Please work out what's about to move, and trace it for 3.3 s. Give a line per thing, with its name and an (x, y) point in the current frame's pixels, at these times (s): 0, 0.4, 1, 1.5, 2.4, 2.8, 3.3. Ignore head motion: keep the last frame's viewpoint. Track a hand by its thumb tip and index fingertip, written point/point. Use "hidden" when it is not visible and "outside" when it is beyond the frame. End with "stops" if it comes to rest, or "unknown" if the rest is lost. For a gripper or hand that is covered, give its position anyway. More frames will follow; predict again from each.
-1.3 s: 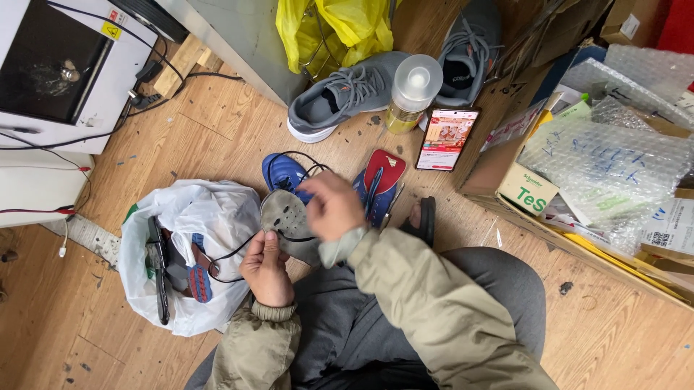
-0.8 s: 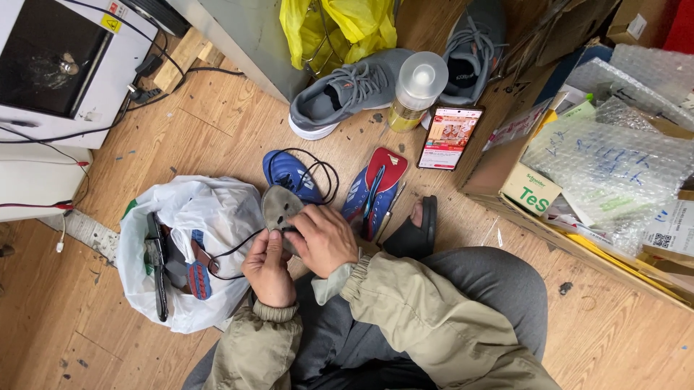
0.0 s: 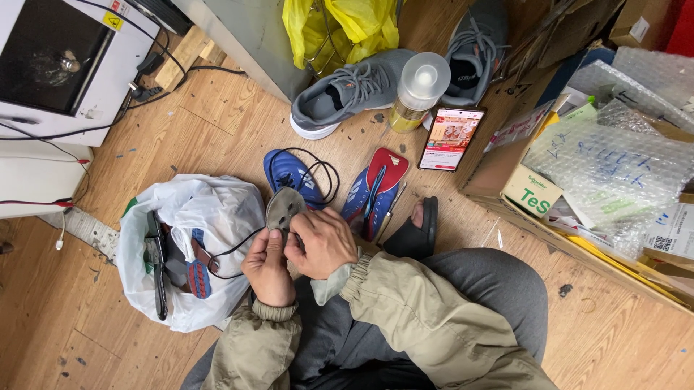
right hand: (288, 233)/(294, 232) (289, 233)/(290, 231) (425, 146)/(464, 141) (434, 146)/(446, 136) (433, 149)/(458, 144) (433, 148)/(459, 145) (413, 150)/(441, 140)

